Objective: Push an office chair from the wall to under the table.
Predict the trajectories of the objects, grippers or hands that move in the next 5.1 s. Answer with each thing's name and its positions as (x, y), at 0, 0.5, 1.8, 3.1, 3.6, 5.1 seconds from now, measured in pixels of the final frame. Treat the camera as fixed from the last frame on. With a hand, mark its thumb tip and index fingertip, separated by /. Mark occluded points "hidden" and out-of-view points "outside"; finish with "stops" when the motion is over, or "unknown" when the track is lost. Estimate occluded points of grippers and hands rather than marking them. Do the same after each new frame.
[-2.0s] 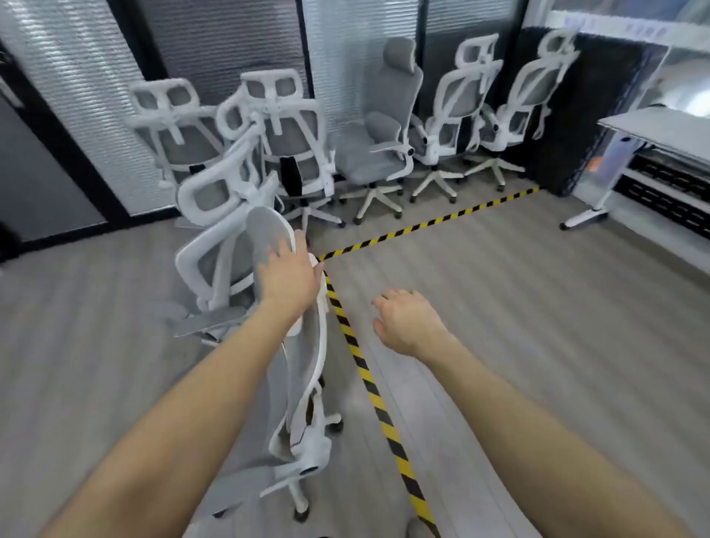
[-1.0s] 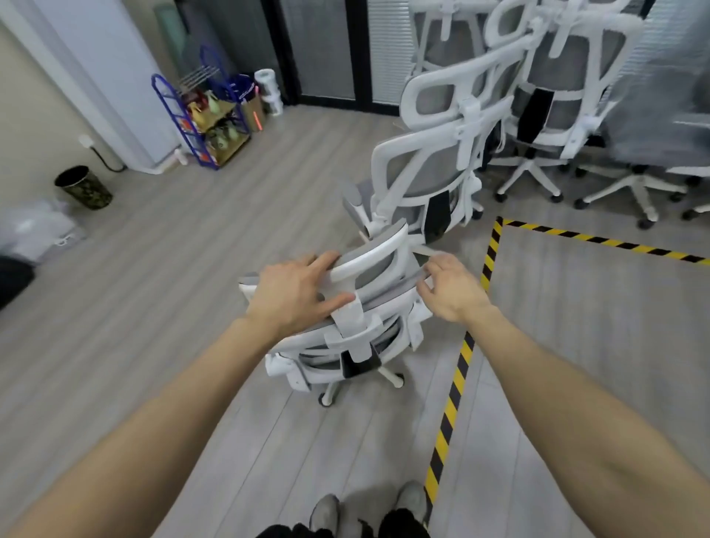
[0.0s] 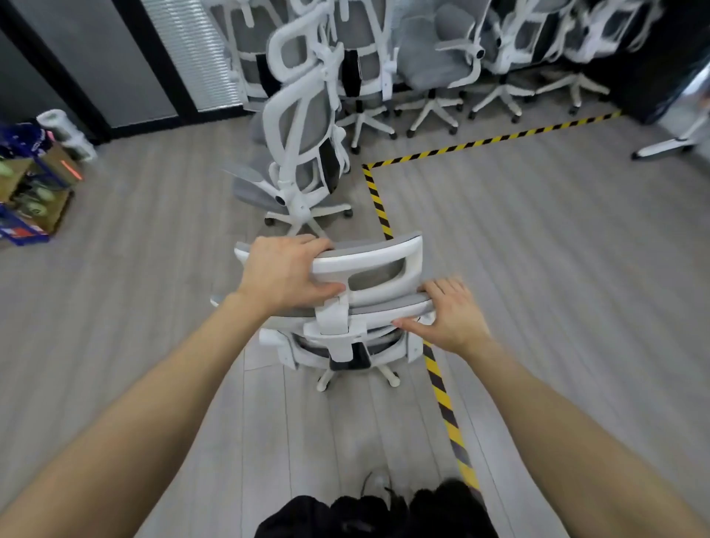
white mesh office chair: (346, 322) (425, 351) outside outside outside outside
left hand: (344, 282)/(328, 251) (444, 316)/(421, 283) outside outside outside unknown
right hand: (396, 318)/(419, 293) (484, 368)/(515, 356) outside outside outside outside

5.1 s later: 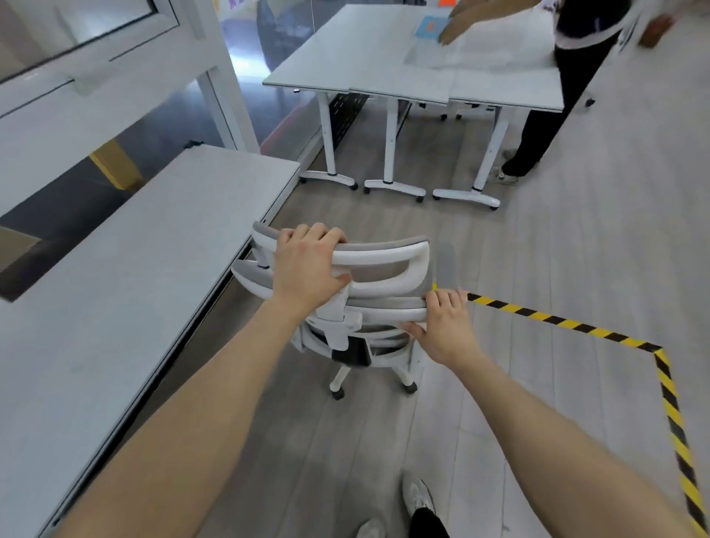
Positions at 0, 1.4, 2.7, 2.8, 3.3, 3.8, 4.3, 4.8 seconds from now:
white mesh office chair: (349, 313) (398, 434) stops
left hand: (350, 274)/(340, 250) outside unknown
right hand: (403, 320)/(428, 307) outside unknown

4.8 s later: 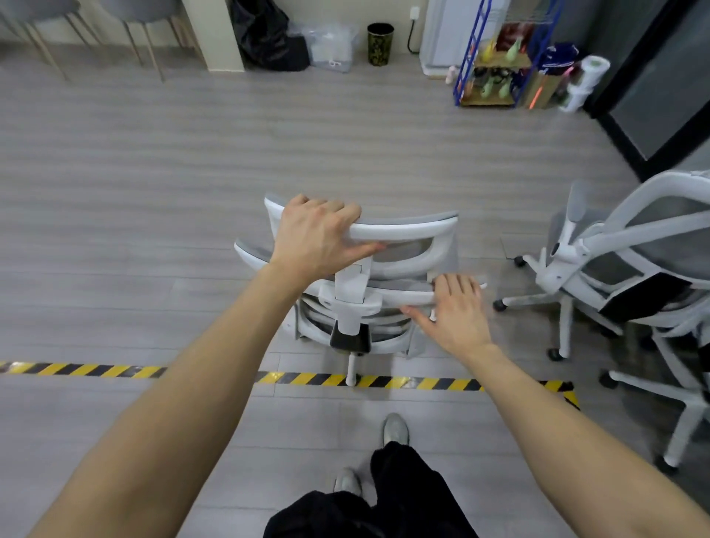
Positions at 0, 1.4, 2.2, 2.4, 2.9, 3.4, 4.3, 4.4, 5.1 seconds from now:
white mesh office chair: (355, 302) outside outside outside outside outside outside outside outside
left hand: (384, 237)/(339, 228) outside outside outside outside outside outside outside outside
right hand: (406, 304)/(440, 294) (234, 495)/(240, 440) outside outside outside outside outside outside outside

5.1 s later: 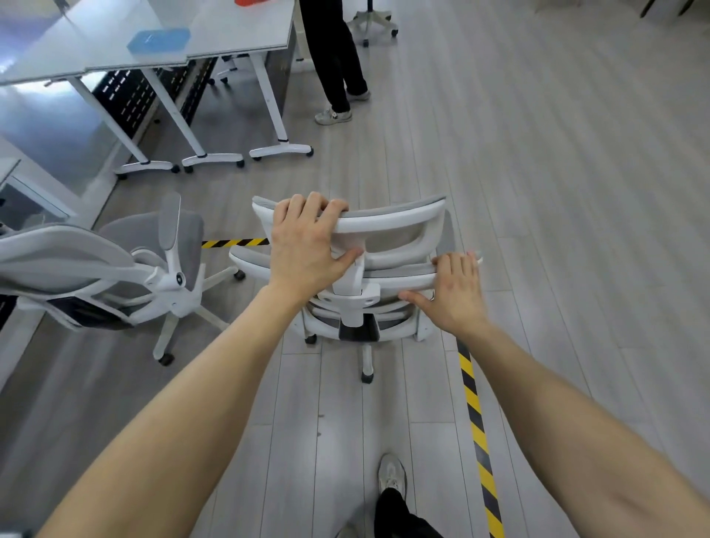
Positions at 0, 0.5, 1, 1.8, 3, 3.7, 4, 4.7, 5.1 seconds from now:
white mesh office chair: (357, 291) (356, 279) (367, 277) stops
left hand: (359, 246)/(337, 213) (339, 246)/(339, 200) (330, 408)/(334, 381) unknown
right hand: (401, 291)/(438, 269) (423, 285)/(438, 259) (413, 420)/(430, 395) unknown

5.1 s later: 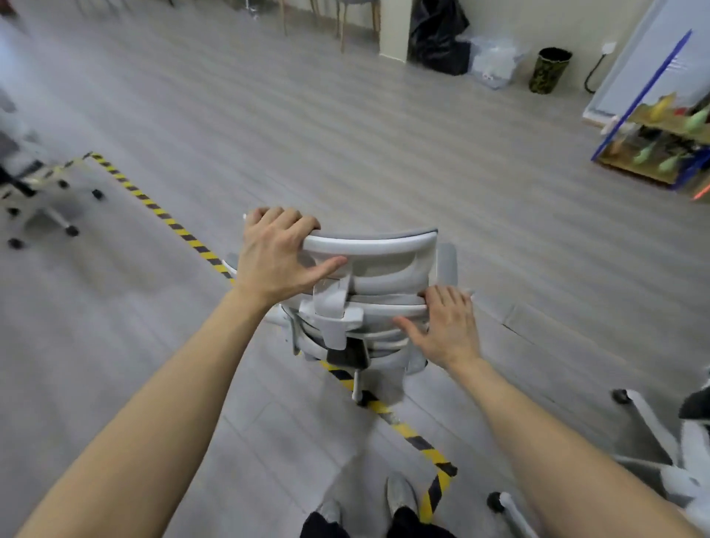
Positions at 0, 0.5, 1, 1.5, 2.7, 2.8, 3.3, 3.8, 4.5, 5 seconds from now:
white mesh office chair: (349, 316) (274, 326) (177, 344) (75, 350) outside outside outside outside outside outside
left hand: (343, 253)/(312, 235) (235, 263)/(193, 255) (67, 280)/(14, 287) outside outside outside outside outside outside outside
right hand: (397, 314)/(424, 306) (304, 295)/(332, 270) (178, 298)/(200, 271) (51, 291)/(69, 271) outside outside outside outside outside outside

